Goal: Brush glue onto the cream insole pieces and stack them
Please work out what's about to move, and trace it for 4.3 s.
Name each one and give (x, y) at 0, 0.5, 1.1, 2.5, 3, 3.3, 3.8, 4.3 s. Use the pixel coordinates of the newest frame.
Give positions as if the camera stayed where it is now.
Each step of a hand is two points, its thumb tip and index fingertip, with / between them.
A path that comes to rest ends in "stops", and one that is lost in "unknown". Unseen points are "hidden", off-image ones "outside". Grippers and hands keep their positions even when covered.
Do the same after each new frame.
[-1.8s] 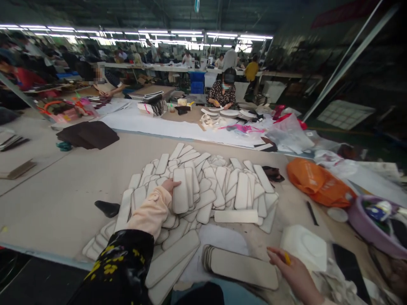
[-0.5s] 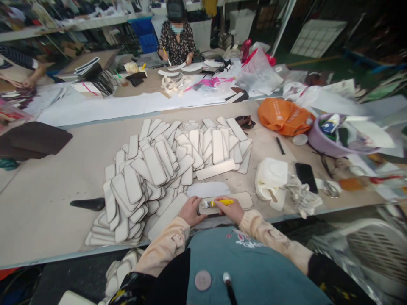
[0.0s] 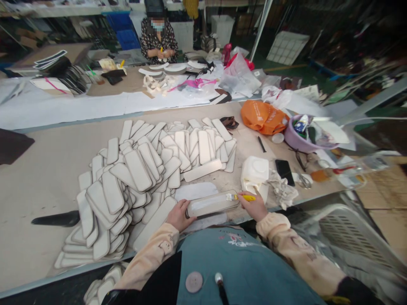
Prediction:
yellow-handled glue brush: (242, 197) (216, 205) (229, 203) (278, 199) (279, 198) (280, 197) (282, 196) (255, 185)
cream insole cover piece: (155, 224) (155, 224) (155, 224) (174, 179) (185, 176) (192, 174) (204, 170) (217, 188)
left hand: (194, 218)/(190, 202) (196, 221)/(190, 202) (194, 218)/(190, 203) (189, 187)/(184, 189) unknown
right hand: (238, 196)/(237, 197) (215, 204)/(213, 205) (225, 203)/(223, 205) (274, 198)/(271, 195) unknown

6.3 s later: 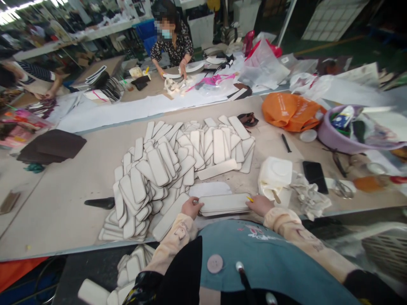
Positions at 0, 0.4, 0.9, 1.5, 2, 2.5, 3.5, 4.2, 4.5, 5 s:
yellow-handled glue brush: (251, 199) (251, 199) (251, 201) (252, 204) (264, 198) (290, 191) (307, 199) (251, 188) (233, 184) (254, 179)
cream insole cover piece: (224, 202) (224, 204) (223, 204) (224, 204) (230, 198) (241, 181) (251, 193) (219, 184) (208, 181) (163, 168)
left hand: (201, 204)/(199, 201) (201, 203)/(199, 202) (202, 203)/(199, 203) (203, 204)/(200, 205) (216, 192)/(208, 190) (212, 160)/(211, 158) (216, 175)/(221, 173) (206, 180)/(205, 178) (195, 177)/(195, 177) (156, 157)/(156, 158)

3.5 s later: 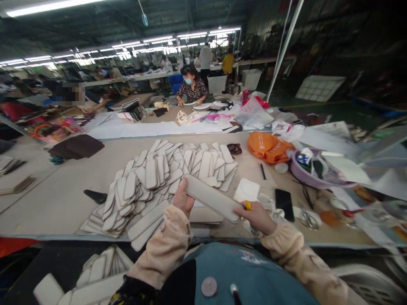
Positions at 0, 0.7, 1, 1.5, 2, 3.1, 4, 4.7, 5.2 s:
yellow-handled glue brush: (247, 205) (214, 194) (203, 191) (219, 189) (225, 200) (214, 210) (190, 220) (207, 214) (201, 212)
cream insole cover piece: (212, 198) (192, 191) (186, 188) (155, 174) stops
left hand: (187, 178)/(191, 178) (182, 184)/(183, 183) (176, 182)/(176, 182) (152, 164)/(152, 164) (178, 216)/(180, 198) (181, 222)/(183, 209) stops
right hand: (234, 209)/(243, 215) (204, 201)/(206, 200) (196, 198)/(196, 194) (211, 187)/(211, 195) (227, 192)/(223, 198) (211, 207)/(210, 210) (186, 218)/(187, 219) (204, 211)/(203, 215) (198, 211)/(197, 212)

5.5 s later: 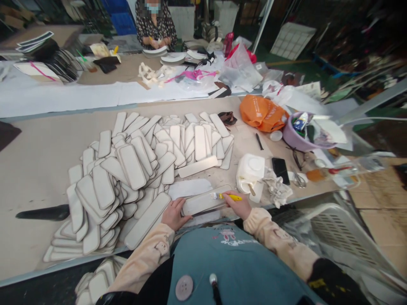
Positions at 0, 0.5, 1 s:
yellow-handled glue brush: (228, 197) (206, 203) (227, 195)
right hand: (224, 195)/(222, 196) (204, 201)/(203, 203) (224, 192)/(222, 194)

